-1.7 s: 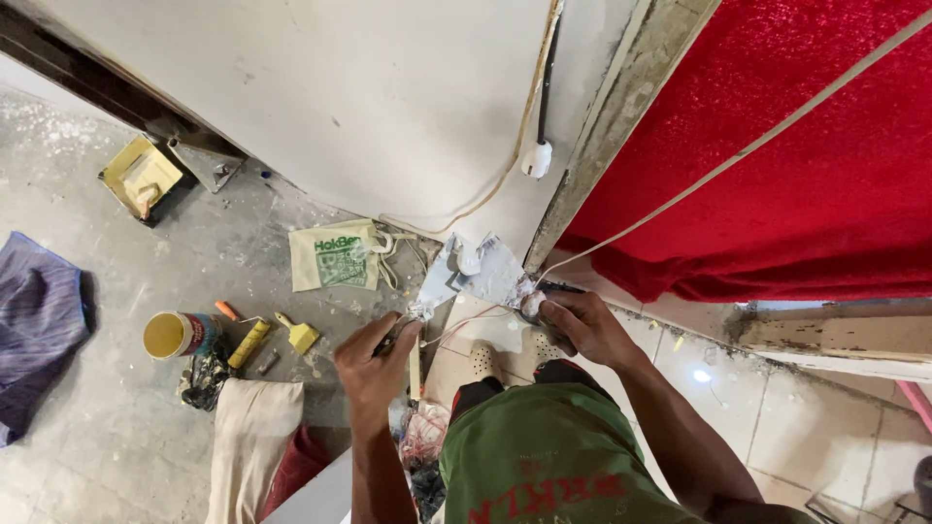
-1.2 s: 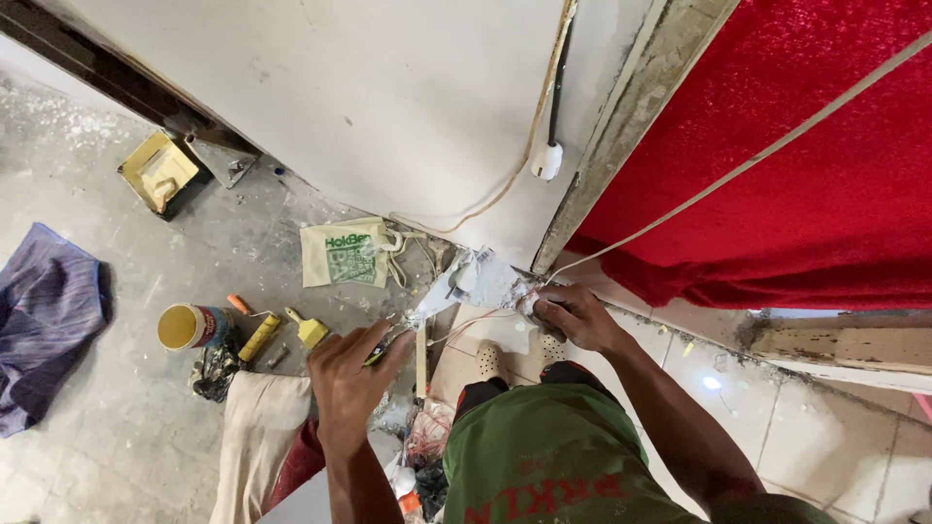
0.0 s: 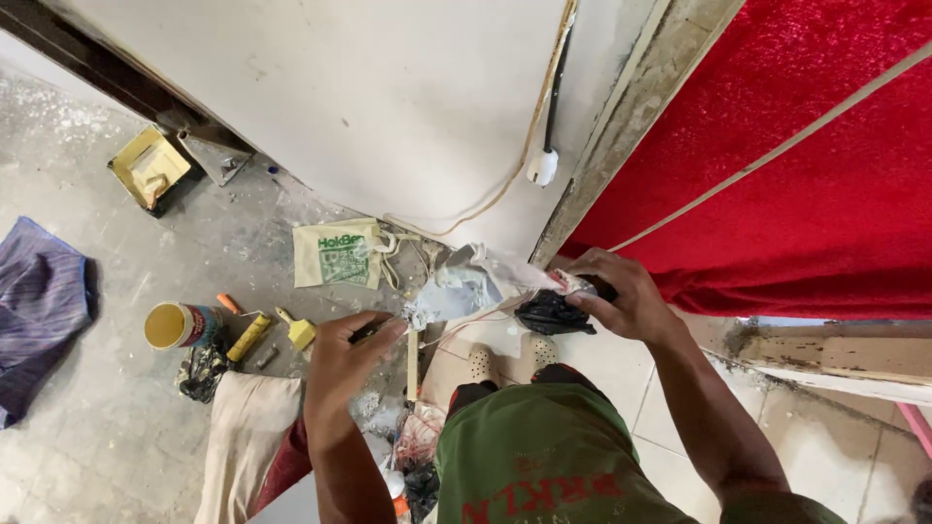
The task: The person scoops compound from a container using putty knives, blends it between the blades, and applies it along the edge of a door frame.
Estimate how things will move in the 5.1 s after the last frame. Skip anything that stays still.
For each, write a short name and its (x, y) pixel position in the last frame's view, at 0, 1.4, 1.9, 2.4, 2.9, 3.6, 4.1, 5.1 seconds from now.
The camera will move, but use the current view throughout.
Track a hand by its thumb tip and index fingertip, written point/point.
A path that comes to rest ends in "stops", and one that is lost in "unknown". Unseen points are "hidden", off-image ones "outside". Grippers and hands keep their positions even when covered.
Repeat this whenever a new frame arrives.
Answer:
putty knife with dark handle: (428, 307) (419, 290) (409, 285) (438, 275) (450, 266) (425, 247) (446, 231) (411, 247)
putty knife with red and black handle: (542, 279) (521, 301) (574, 280) (559, 280) (675, 213) outside outside outside
left hand: (401, 325)/(400, 317) (398, 311)/(396, 306) (385, 304)/(388, 303) (410, 292)/(412, 293) (421, 282)/(419, 278) (391, 260)/(388, 259) (406, 242)/(404, 244) (380, 247)/(377, 255)
right hand: (570, 297)/(570, 272) (547, 312)/(551, 337) (601, 279)/(585, 321) (591, 309)/(556, 318) (703, 237)/(660, 250) outside outside outside

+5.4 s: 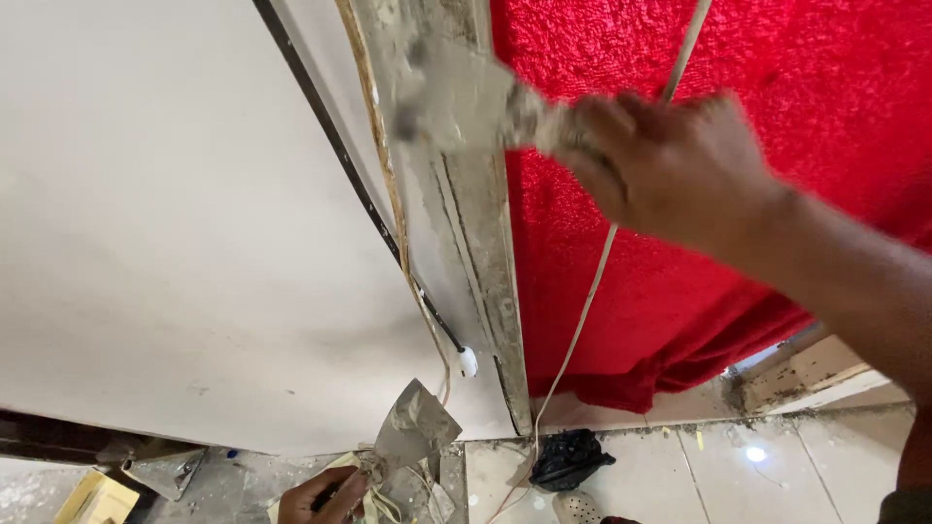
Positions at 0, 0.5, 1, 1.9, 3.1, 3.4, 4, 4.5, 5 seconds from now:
putty knife with dark handle: (387, 454) (380, 460) (393, 457) (384, 470) (385, 460) (381, 463) (406, 456) (401, 466) (404, 466)
putty knife with red and black handle: (517, 116) (565, 101) (482, 175) hidden (482, 245) (519, 215) (483, 288) (501, 240) (536, 296)
left hand: (354, 477)/(358, 477) (353, 482)/(357, 485) (365, 482)/(368, 483) (357, 491)/(359, 492) (359, 487)/(362, 479) (353, 489)/(357, 480) (375, 482)/(379, 474) (371, 492)/(375, 481) (372, 493)/(373, 480)
right hand: (559, 159)/(586, 137) (599, 165)/(623, 167) (499, 234)/(526, 232) unknown

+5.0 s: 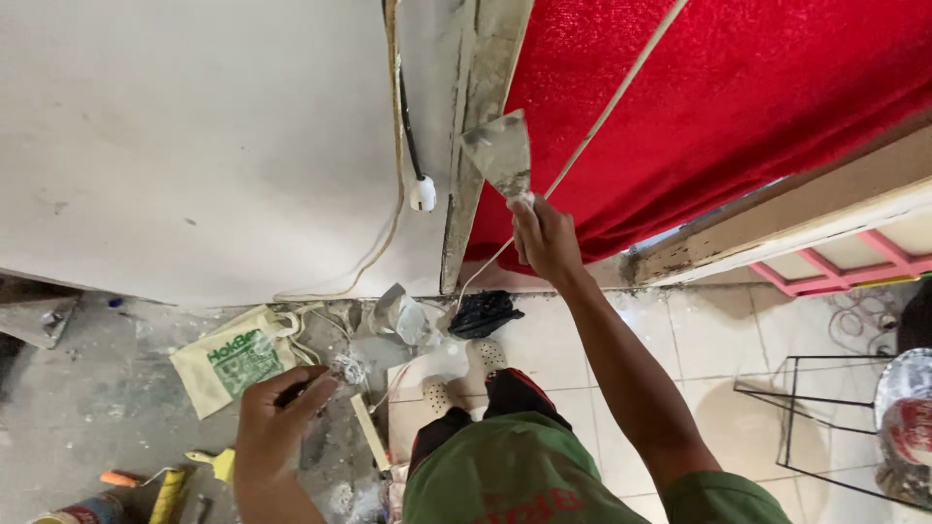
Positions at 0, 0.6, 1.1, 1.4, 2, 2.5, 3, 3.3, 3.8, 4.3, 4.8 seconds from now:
putty knife with dark handle: (363, 358) (377, 346) (378, 346) (377, 338) (370, 349) (358, 356) (370, 352) (364, 357) (374, 354) (375, 359) (374, 348)
putty knife with red and black handle: (514, 183) (534, 102) (552, 133) (549, 128) (487, 150) (532, 192) (526, 161) (541, 180) (483, 231) (526, 182) (521, 207)
left hand: (330, 384)/(329, 372) (344, 371)/(347, 362) (347, 371)/(349, 361) (351, 361)/(355, 355) (344, 371)/(346, 364) (333, 380)/(336, 374) (342, 372)/(346, 367) (339, 377)/(344, 375) (346, 376)/(352, 375) (347, 381)/(353, 380) (349, 369)/(352, 364)
right hand: (519, 198)/(512, 214) (537, 124)/(540, 138) (562, 155)/(587, 160) (556, 149)/(584, 157) (488, 189)/(492, 186) (538, 213)/(548, 218) (537, 177)/(558, 179) (543, 199)/(549, 210) (489, 247)/(491, 251) (535, 204)/(550, 199) (526, 221)/(538, 229)

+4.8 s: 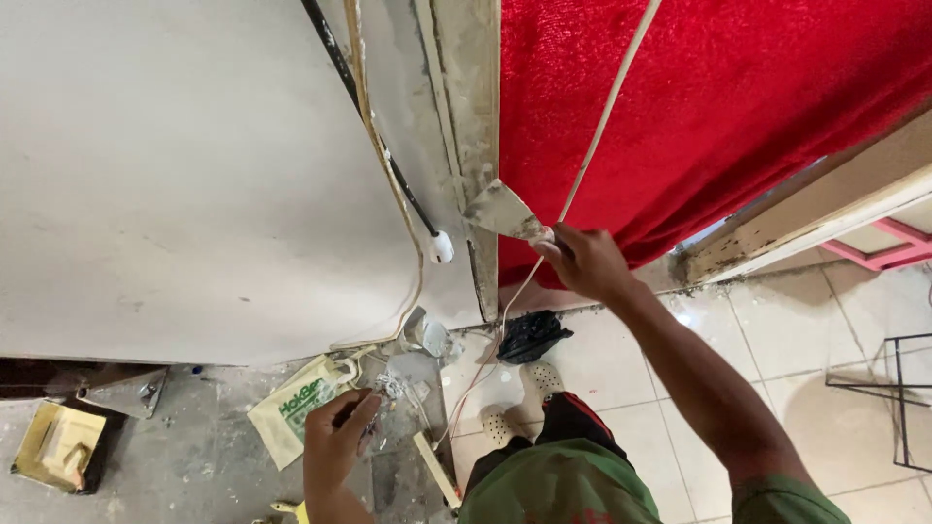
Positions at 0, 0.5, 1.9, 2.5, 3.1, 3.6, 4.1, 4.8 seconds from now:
putty knife with dark handle: (398, 377) (389, 382) (406, 379) (401, 397) stops
putty knife with red and black handle: (529, 229) (508, 243) (505, 221) (489, 220) (494, 202) (509, 263) (505, 254) (512, 268)
left hand: (374, 400)/(377, 394) (369, 412)/(372, 406) (381, 405)/(382, 400) (379, 423)/(380, 417) (373, 430)/(375, 428) (376, 430)/(375, 424) (376, 432)/(377, 430) (374, 430)/(374, 423)
right hand: (535, 242)/(548, 248) (515, 260)/(520, 261) (509, 237)/(520, 244) (504, 239)/(513, 247) (502, 236)/(505, 243) (515, 274)/(519, 283) (506, 263)/(508, 270) (520, 279)/(522, 278)

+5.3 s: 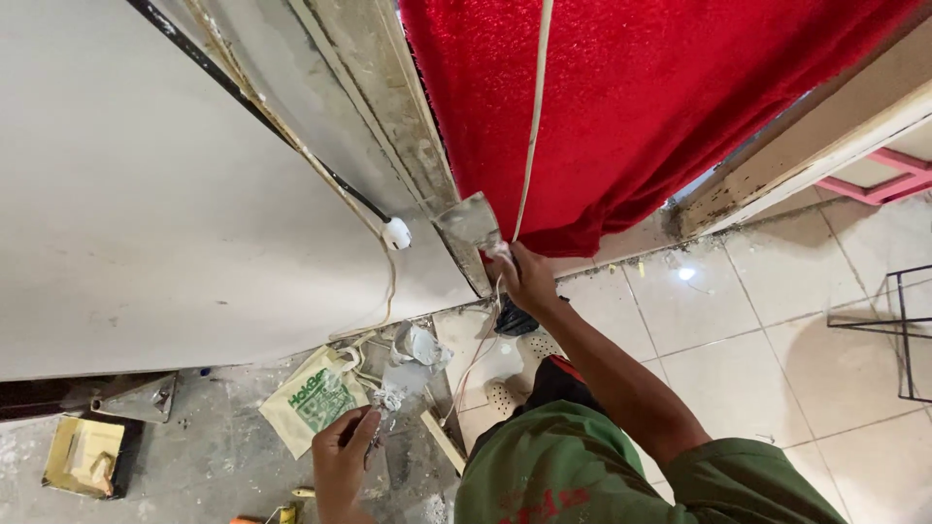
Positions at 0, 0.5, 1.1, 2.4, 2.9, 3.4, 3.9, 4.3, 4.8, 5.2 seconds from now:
putty knife with dark handle: (396, 389) (395, 399) (404, 399) (396, 394) (395, 395) (394, 396) (392, 394) (398, 392) (388, 399) (382, 414)
putty knife with red and black handle: (491, 242) (485, 230) (470, 197) (484, 209) (473, 202) (499, 234) (510, 210) (491, 212) (494, 230) (525, 236)
left hand: (374, 415)/(377, 412) (374, 430)/(378, 427) (382, 432)/(385, 423) (374, 423)/(376, 416) (371, 427)/(375, 425) (372, 425)/(374, 418) (372, 423)/(375, 415) (377, 420)/(380, 414) (368, 429)/(370, 422) (364, 445)/(365, 439)
right hand: (497, 255)/(501, 256) (489, 242)/(503, 245) (488, 204)/(512, 197) (495, 223)/(515, 221) (484, 224)/(503, 224) (513, 245)/(523, 243) (519, 222)/(543, 212) (504, 221)/(523, 206) (506, 238)/(528, 227) (532, 249)/(548, 245)

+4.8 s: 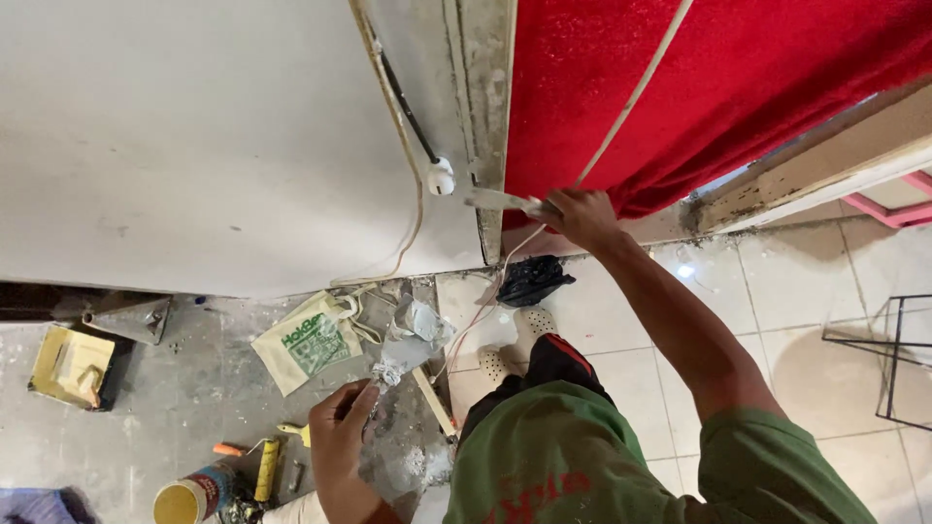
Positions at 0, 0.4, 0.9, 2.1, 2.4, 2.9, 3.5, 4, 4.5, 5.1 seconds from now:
putty knife with dark handle: (395, 362) (386, 377) (400, 369) (380, 378) (371, 390) (355, 396) (354, 378) (370, 371) (379, 374) (388, 370)
putty knife with red and black handle: (521, 204) (550, 215) (510, 218) (471, 242) (457, 231) (420, 249) (441, 251) (482, 249) (511, 244) (519, 199)
left hand: (372, 390)/(374, 383) (366, 406)/(366, 400) (378, 394)/(379, 389) (361, 409)/(363, 405) (352, 418)/(354, 413) (335, 428)/(339, 422) (334, 409)/(336, 401) (348, 401)/(349, 394) (356, 404)/(357, 395) (368, 399)/(371, 395)
right hand: (533, 213)/(557, 206) (556, 229)/(573, 227) (509, 239)/(514, 243) (461, 260)/(452, 273) (442, 244)/(427, 256) (404, 259)/(394, 280) (425, 262)/(420, 270) (470, 263)/(465, 279) (518, 266)/(510, 269) (530, 208)/(536, 207)

